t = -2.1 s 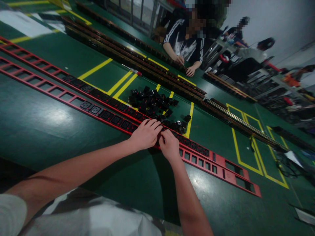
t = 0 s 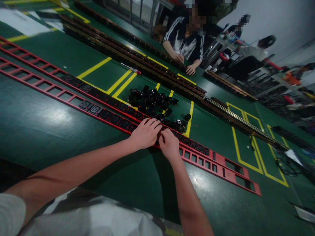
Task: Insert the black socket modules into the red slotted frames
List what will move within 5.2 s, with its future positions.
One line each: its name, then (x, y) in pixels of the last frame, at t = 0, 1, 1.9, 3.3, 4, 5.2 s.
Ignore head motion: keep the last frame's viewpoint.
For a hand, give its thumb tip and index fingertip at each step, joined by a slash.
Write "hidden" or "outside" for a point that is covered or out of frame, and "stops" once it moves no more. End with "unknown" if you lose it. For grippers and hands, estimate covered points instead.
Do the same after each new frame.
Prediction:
black socket module: (183, 128) (183, 128) (183, 128) (188, 132) (182, 133) (179, 135)
right hand: (162, 135)/(158, 135) (162, 135)/(158, 135) (162, 135)/(157, 135) (192, 132)/(189, 129) (182, 134)/(182, 129) (176, 136)/(175, 128)

